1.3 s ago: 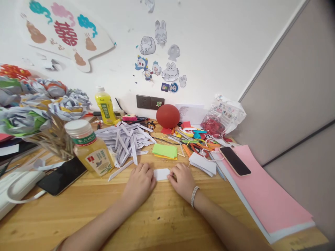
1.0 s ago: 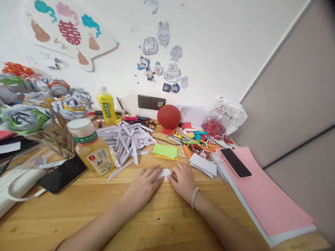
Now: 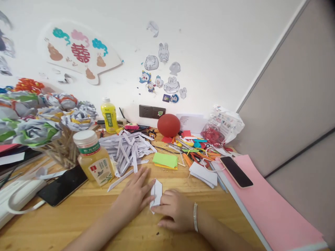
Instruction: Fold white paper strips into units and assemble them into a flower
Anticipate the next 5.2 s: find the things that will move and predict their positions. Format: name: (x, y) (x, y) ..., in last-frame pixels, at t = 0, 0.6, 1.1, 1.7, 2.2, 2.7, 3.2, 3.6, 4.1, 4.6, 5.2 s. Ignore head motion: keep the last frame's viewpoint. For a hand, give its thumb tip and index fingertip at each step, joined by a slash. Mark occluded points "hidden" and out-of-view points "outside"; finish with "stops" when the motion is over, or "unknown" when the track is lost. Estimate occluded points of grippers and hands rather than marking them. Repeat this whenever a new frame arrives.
white folded paper strip: (156, 195) (160, 198) (162, 185) stops
left hand: (152, 195)/(155, 180) (151, 191)/(156, 169) (154, 189)/(156, 192) (154, 186)/(151, 193) (153, 183)/(152, 187) (161, 199)/(161, 188) (158, 199)/(159, 187) (148, 201)/(153, 189) (151, 201)/(155, 191) (152, 195)/(159, 191) (153, 189)/(155, 192)
right hand: (157, 225)/(152, 212) (165, 204)/(163, 188) (169, 192)/(169, 186) (170, 187)/(170, 189) (169, 185)/(171, 187) (168, 185)/(171, 187) (165, 194)/(162, 188) (175, 192)/(171, 190) (174, 190)/(171, 192) (170, 191)/(168, 186) (168, 183)/(168, 186)

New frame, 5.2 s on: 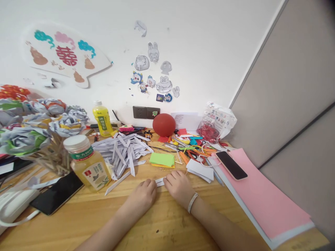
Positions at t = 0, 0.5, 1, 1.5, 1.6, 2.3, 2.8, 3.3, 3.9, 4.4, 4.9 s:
white folded paper strip: (160, 183) (160, 188) (160, 183) (164, 181) (164, 182) (166, 182) (162, 183) (163, 189) (153, 175) (139, 171) (142, 170)
left hand: (152, 189)/(154, 192) (153, 190)/(154, 195) (155, 193)/(158, 191) (159, 200)/(160, 185) (159, 202)/(160, 186) (157, 201)/(159, 186) (150, 189)/(153, 183) (155, 189)/(158, 183) (143, 180)/(140, 190) (130, 175)/(126, 179) (132, 178)/(135, 174)
right hand: (166, 182)/(166, 185) (166, 187)/(165, 189) (168, 180)/(171, 181) (161, 194)/(158, 183) (164, 193)/(160, 182) (182, 185)/(177, 186) (173, 193)/(168, 185) (167, 189)/(170, 188) (175, 183)/(169, 180) (175, 185)/(169, 185) (176, 181)/(169, 180)

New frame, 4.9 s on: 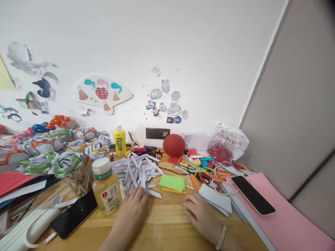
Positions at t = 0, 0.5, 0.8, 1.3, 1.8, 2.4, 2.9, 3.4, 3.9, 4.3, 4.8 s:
white folded paper strip: (153, 193) (151, 193) (153, 195) (155, 197) (157, 200) (158, 202) (158, 192) (161, 199) (164, 207) (164, 206) (160, 204)
orange folded paper strip: hidden hidden hidden hidden hidden hidden (213, 166) (167, 207) (170, 210) (171, 207) (172, 206)
left hand: (143, 201)/(146, 197) (143, 203)/(152, 197) (141, 203)/(143, 192) (138, 203)/(147, 194) (148, 207)/(157, 203) (146, 209)/(157, 204) (144, 211)/(159, 195) (168, 218)/(167, 233) (161, 221)/(163, 226) (157, 223)/(162, 227) (162, 206)/(163, 203)
right hand: (189, 209)/(182, 208) (187, 210)/(183, 213) (188, 210)/(185, 214) (187, 210)/(185, 212) (186, 210)/(183, 211) (222, 172)/(218, 169) (214, 160)/(208, 158) (169, 203)/(165, 200) (171, 208)/(167, 208) (168, 201)/(169, 207) (179, 202)/(174, 193)

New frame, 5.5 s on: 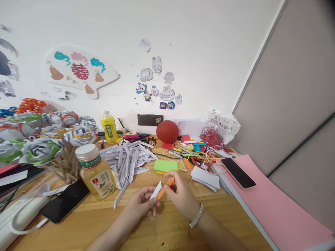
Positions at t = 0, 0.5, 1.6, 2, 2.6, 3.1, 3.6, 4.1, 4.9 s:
white folded paper strip: (155, 192) (154, 195) (152, 205) (150, 208) (151, 192) (144, 189) (137, 185) (135, 185) (146, 193)
orange folded paper strip: (165, 190) (170, 180) (155, 203) (154, 206) hidden hidden hidden (138, 183) (150, 192)
white folded paper strip: hidden hidden hidden hidden hidden hidden (142, 163) (152, 196) (157, 203)
left hand: (162, 197)/(160, 193) (158, 191)/(160, 197) (159, 193)/(159, 207) (158, 194)/(158, 207) (156, 191)/(154, 200) (148, 184)/(145, 197) (142, 182)/(141, 195) (147, 181)/(143, 189) (159, 193)/(157, 197)
right hand: (167, 186)/(165, 178) (170, 180)/(172, 172) (156, 194)/(151, 189) (158, 189)/(150, 193) (154, 185)/(152, 180) (131, 172)/(136, 168) (144, 163)/(143, 166) (155, 199)/(155, 202) (159, 193)/(158, 198)

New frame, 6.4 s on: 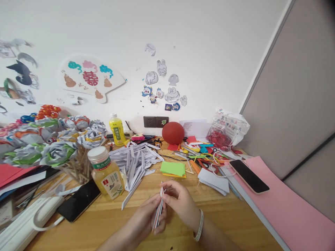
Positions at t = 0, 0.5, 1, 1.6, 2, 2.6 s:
white folded paper strip: (157, 211) (155, 185) (151, 184) (152, 197) (155, 196) (157, 188)
orange folded paper strip: (159, 211) hidden hidden (154, 196) hidden hidden
white folded paper strip: (160, 208) (166, 189) (165, 186) (158, 198) (157, 201) (158, 188)
left hand: (163, 196)/(164, 207) (158, 187)/(156, 198) (153, 183)/(154, 193) (155, 185)/(157, 195) (156, 188)/(162, 187) (161, 190)/(159, 199)
right hand: (163, 196)/(160, 186) (166, 194)/(167, 186) (172, 192)/(165, 192) (163, 200)/(155, 190) (161, 202)/(153, 187) (162, 195)/(159, 181)

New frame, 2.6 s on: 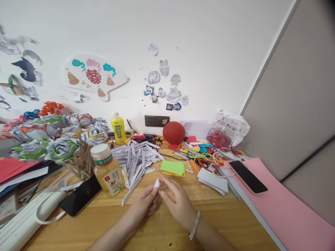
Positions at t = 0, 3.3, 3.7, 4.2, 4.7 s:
white folded paper strip: (157, 185) hidden (143, 180) (150, 185) (155, 191)
orange folded paper strip: hidden hidden hidden (152, 182) (158, 190)
white folded paper strip: (158, 185) hidden (145, 179) (153, 184) (159, 190)
white folded paper strip: hidden hidden (152, 173) (157, 180) (164, 186)
orange folded paper strip: hidden hidden hidden (197, 168) (173, 187)
right hand: (162, 193)/(159, 179) (226, 161)/(221, 158) (221, 157)/(220, 159) (202, 154)/(200, 149) (176, 177)/(178, 171)

